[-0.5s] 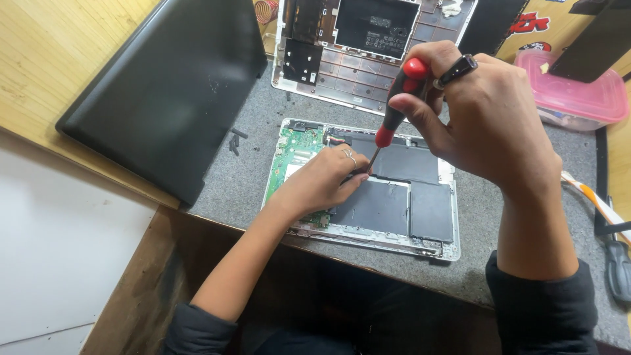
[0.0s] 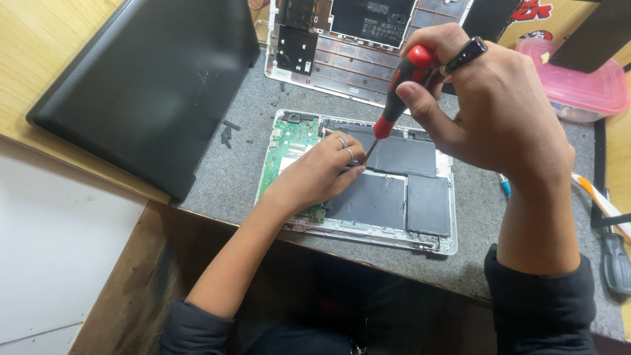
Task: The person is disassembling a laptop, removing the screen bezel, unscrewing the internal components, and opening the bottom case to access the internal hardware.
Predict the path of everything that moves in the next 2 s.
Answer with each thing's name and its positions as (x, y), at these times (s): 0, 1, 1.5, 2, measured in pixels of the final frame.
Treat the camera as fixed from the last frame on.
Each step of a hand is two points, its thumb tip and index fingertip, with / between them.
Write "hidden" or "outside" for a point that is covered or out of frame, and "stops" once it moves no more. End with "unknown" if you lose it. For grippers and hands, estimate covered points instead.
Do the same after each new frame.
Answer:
red and black screwdriver: (395, 103) (395, 116) (391, 122) (394, 123)
left hand: (361, 169)/(361, 164) (386, 155)/(383, 143) (371, 157)/(386, 161) (373, 160)/(386, 155)
right hand: (408, 86)/(417, 52) (416, 122)/(389, 73) (405, 100)/(399, 76) (406, 99)/(407, 73)

